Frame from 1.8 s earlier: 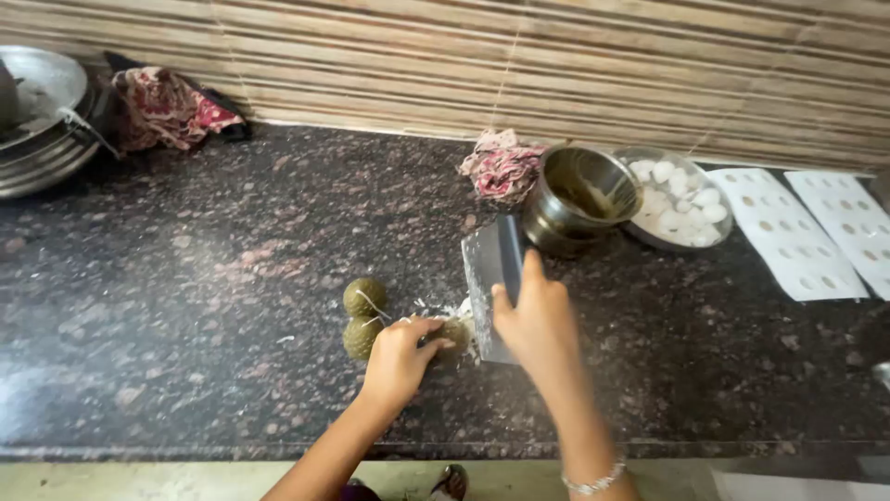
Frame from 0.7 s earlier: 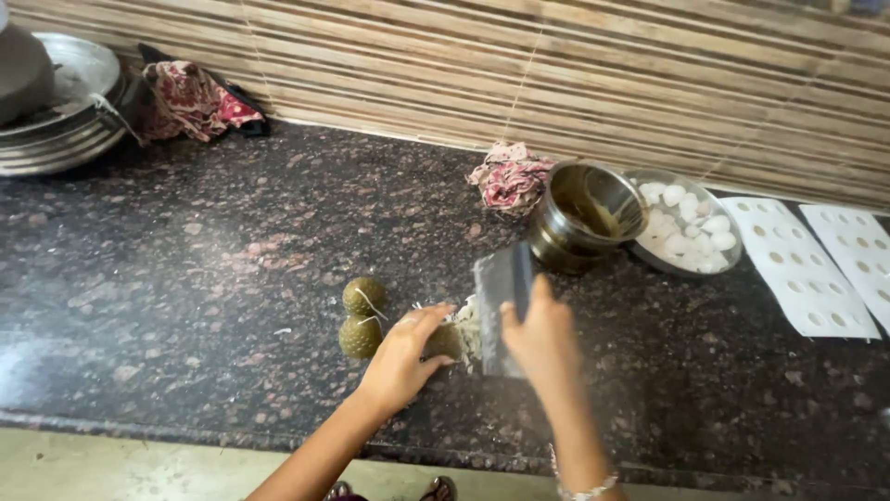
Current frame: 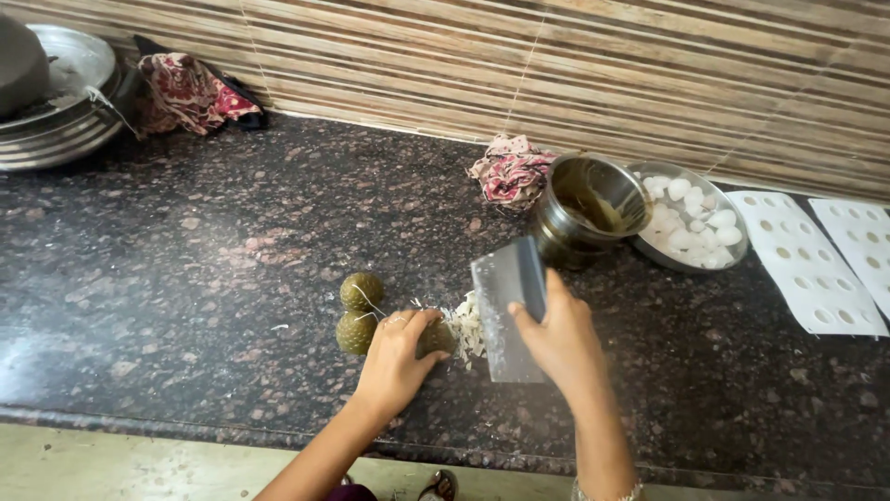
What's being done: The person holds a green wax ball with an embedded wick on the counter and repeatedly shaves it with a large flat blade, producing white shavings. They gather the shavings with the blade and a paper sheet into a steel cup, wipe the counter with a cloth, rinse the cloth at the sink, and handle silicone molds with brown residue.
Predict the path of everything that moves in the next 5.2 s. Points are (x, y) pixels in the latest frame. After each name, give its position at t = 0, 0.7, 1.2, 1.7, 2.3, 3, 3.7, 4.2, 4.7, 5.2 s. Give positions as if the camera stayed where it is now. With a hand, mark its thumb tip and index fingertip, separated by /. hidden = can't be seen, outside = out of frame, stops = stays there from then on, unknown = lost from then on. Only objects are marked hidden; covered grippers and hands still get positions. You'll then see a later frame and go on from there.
flat scraper blade with dark handle: (509, 306) (436, 296) (469, 299) (507, 340) (518, 339) (482, 315) (461, 308) (465, 299) (471, 295) (491, 282)
green wax ball: (432, 340) (427, 337) (434, 351) (435, 338) (440, 358) (438, 355) (437, 348) (438, 341) (440, 339) (433, 347)
left hand: (444, 357)/(435, 314) (433, 355)/(427, 322) (439, 369)/(430, 335) (440, 350)/(433, 314) (453, 396)/(480, 352) (444, 384)/(435, 323) (446, 370)/(427, 317) (456, 366)/(431, 309) (447, 362)/(431, 312) (445, 369)/(430, 318)
right hand: (514, 305)/(533, 274) (447, 318)/(454, 284) (477, 304)/(500, 269) (510, 336)/(534, 311) (522, 335)/(551, 302) (490, 320)/(515, 291) (468, 308)/(490, 273) (468, 300)/(490, 273) (478, 296)/(498, 277) (500, 278)/(520, 270)

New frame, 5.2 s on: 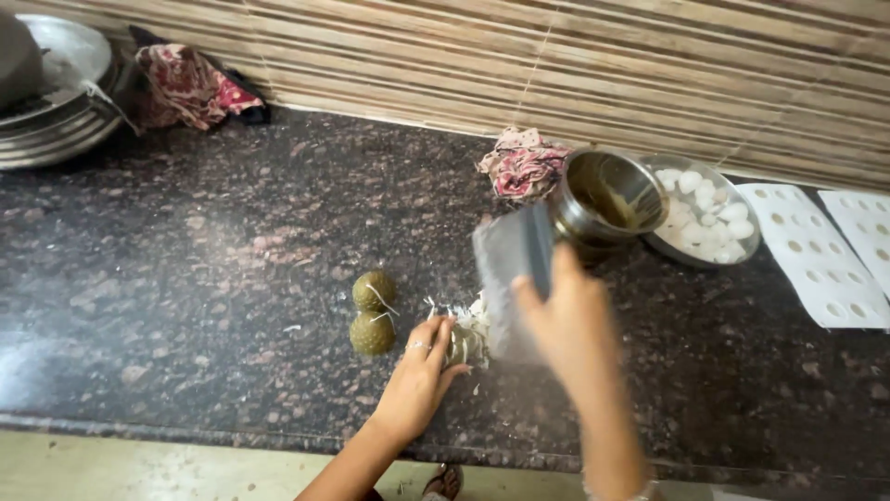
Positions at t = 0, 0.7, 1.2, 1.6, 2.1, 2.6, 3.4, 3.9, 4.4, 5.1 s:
flat scraper blade with dark handle: (515, 281) (484, 299) (493, 301) (489, 304) (506, 291) (508, 281) (506, 272) (504, 276) (482, 296) (504, 297)
right hand: (524, 277)/(543, 269) (491, 305)/(514, 275) (500, 305)/(523, 276) (494, 304)/(516, 273) (516, 295)/(534, 277) (514, 283)/(536, 261) (511, 277)/(538, 254) (507, 284)/(531, 275) (487, 308)/(513, 276) (511, 303)/(537, 289)

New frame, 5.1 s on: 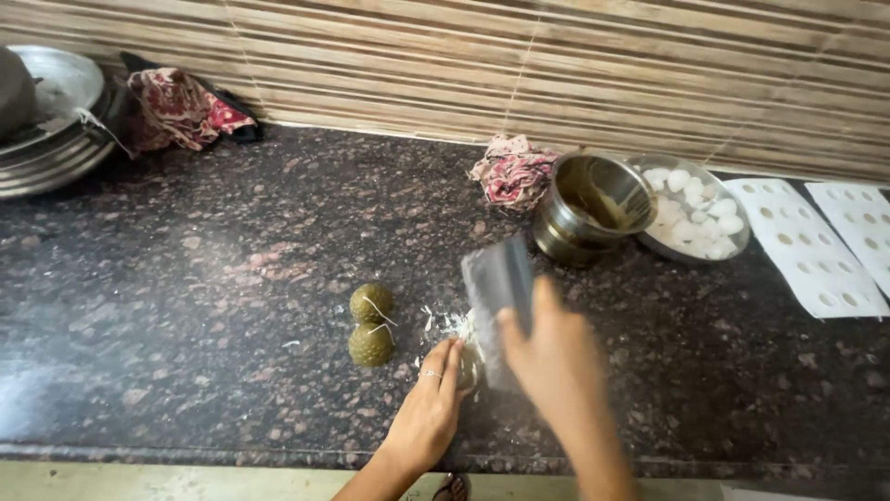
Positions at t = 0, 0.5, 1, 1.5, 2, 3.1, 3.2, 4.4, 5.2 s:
flat scraper blade with dark handle: (501, 305) (521, 289) (494, 305) (522, 285) (493, 281) (483, 311) (497, 297) (519, 294) (517, 279)
right hand: (507, 311)/(533, 295) (530, 293)/(546, 283) (501, 314)/(532, 279) (525, 289)/(556, 256) (498, 289)/(521, 278) (490, 318)/(508, 300) (497, 310)/(519, 286) (522, 295)/(547, 270) (522, 287)/(542, 273)

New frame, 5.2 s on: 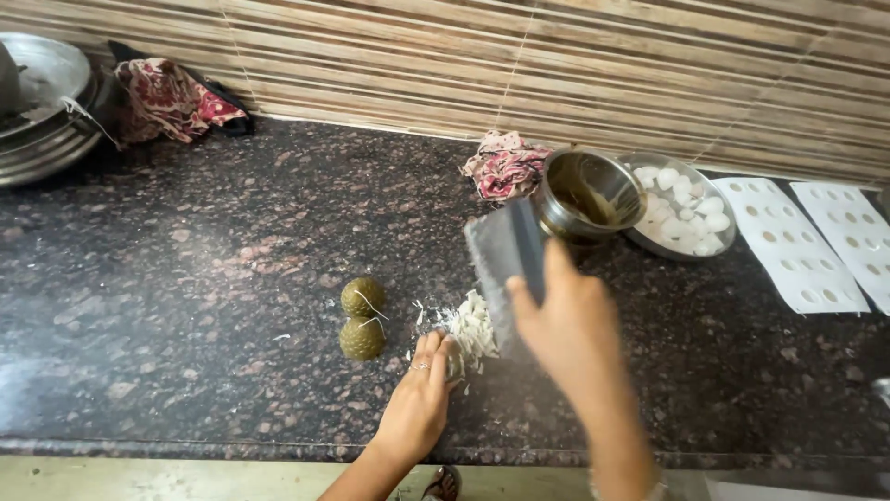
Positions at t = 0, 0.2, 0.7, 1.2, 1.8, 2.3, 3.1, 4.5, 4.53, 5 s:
flat scraper blade with dark handle: (508, 273) (477, 301) (477, 298) (474, 301) (509, 281) (499, 280) (480, 302) (500, 284) (500, 282) (477, 292)
right hand: (513, 280)/(533, 267) (485, 309)/(504, 282) (486, 306)/(505, 285) (482, 307)/(504, 284) (515, 284)/(536, 260) (500, 283)/(523, 261) (487, 306)/(506, 279) (504, 290)/(528, 260) (506, 291)/(532, 258) (487, 302)/(503, 294)

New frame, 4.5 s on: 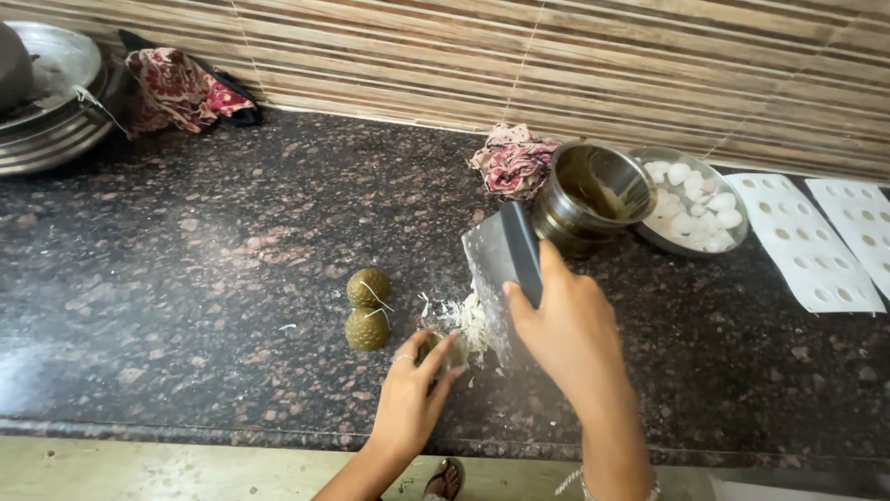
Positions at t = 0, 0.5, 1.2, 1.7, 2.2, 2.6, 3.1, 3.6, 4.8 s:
flat scraper blade with dark handle: (503, 277) (480, 287) (451, 298) (452, 306) (458, 302) (441, 304) (453, 303) (468, 298) (454, 315)
green wax ball: (441, 355) (445, 362) (443, 365) (443, 367) (449, 365) (444, 367) (449, 369) (455, 370) (449, 378)
left hand: (456, 373)/(448, 329) (458, 383)/(437, 336) (461, 382)/(436, 340) (460, 388)/(437, 343) (459, 387)/(435, 341) (456, 388)/(435, 341) (457, 393)/(439, 344) (457, 400)/(444, 350) (455, 404)/(448, 356)
right hand: (509, 285)/(536, 253) (490, 297)/(506, 289) (464, 315)/(479, 297) (461, 322)/(474, 300) (463, 318)/(477, 296) (451, 323)/(463, 303) (455, 322)/(469, 306) (476, 312)/(491, 296) (471, 332)/(482, 307)

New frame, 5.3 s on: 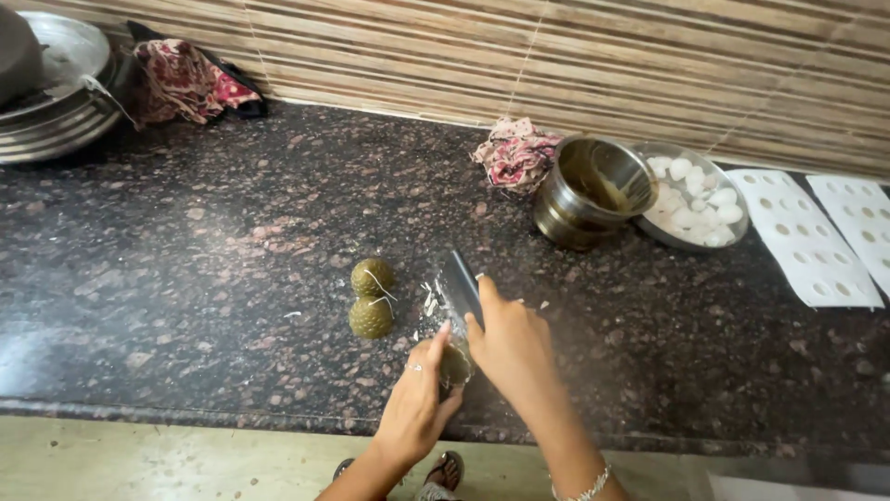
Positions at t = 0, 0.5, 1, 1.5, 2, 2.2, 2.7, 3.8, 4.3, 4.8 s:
flat scraper blade with dark handle: (462, 303) (476, 316) (473, 286) (451, 291) (458, 295) (491, 273) (489, 276) (462, 300) (467, 295) (478, 293)
green wax ball: (452, 363) (439, 349) (448, 350) (446, 347) (446, 345) (445, 345) (445, 344) (444, 346) (446, 348) (451, 347)
left hand: (457, 394)/(442, 326) (459, 386)/(436, 318) (449, 372)/(433, 322) stops
right hand: (469, 316)/(484, 280) (480, 323)/(497, 295) (480, 302)/(498, 296) (466, 308)/(480, 295) (466, 309)/(483, 285) (493, 291)/(509, 279) (490, 289)/(514, 276) (467, 307)/(487, 280) (475, 309)/(492, 292) (483, 299)/(504, 268)

